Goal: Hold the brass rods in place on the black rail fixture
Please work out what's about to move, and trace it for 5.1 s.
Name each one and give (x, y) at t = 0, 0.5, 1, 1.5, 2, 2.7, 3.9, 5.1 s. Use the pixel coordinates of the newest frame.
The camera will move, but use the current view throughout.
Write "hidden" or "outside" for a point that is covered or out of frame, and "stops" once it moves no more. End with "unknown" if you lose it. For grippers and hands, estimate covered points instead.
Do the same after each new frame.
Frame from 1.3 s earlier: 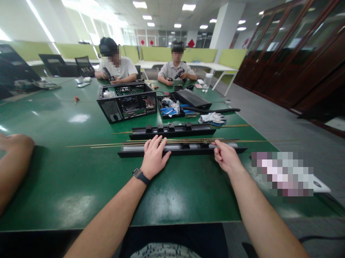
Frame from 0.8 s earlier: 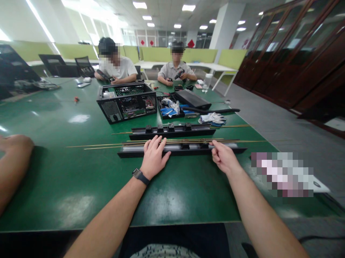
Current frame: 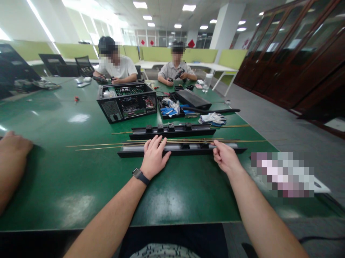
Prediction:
long thin brass rod: (178, 145) (174, 145) (174, 145) (169, 145) (166, 145) (162, 145) (158, 145) (154, 145)

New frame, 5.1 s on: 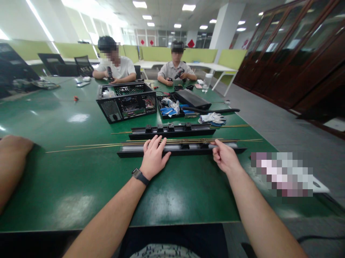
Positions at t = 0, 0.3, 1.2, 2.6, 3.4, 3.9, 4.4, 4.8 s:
long thin brass rod: (154, 145) (152, 145) (151, 145) (149, 145) (145, 145) (143, 145) (141, 145) (140, 145)

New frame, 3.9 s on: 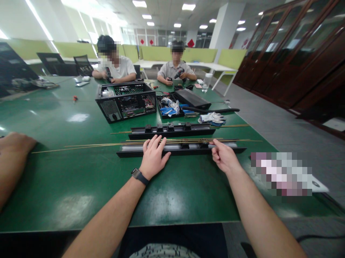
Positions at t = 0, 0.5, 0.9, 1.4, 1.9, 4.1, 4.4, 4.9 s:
long thin brass rod: (142, 145) (140, 145) (139, 145) (138, 145) (137, 145) hidden (154, 144) (159, 145)

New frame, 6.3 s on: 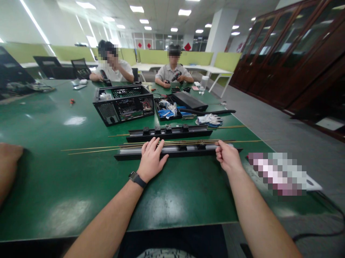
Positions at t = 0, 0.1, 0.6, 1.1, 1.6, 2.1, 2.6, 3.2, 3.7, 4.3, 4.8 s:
long thin brass rod: (171, 146) (174, 146) (177, 145) (180, 145) (184, 145) (188, 144) (192, 144) (195, 144) (197, 143) (201, 143) (203, 143)

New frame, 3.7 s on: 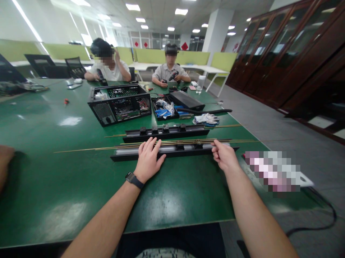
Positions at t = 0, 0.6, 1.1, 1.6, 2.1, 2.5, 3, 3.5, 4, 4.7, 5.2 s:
long thin brass rod: (194, 143) (198, 142) (200, 142) (203, 142) (206, 142) (208, 141) (211, 141) (212, 141) (214, 141) (215, 141) (218, 141)

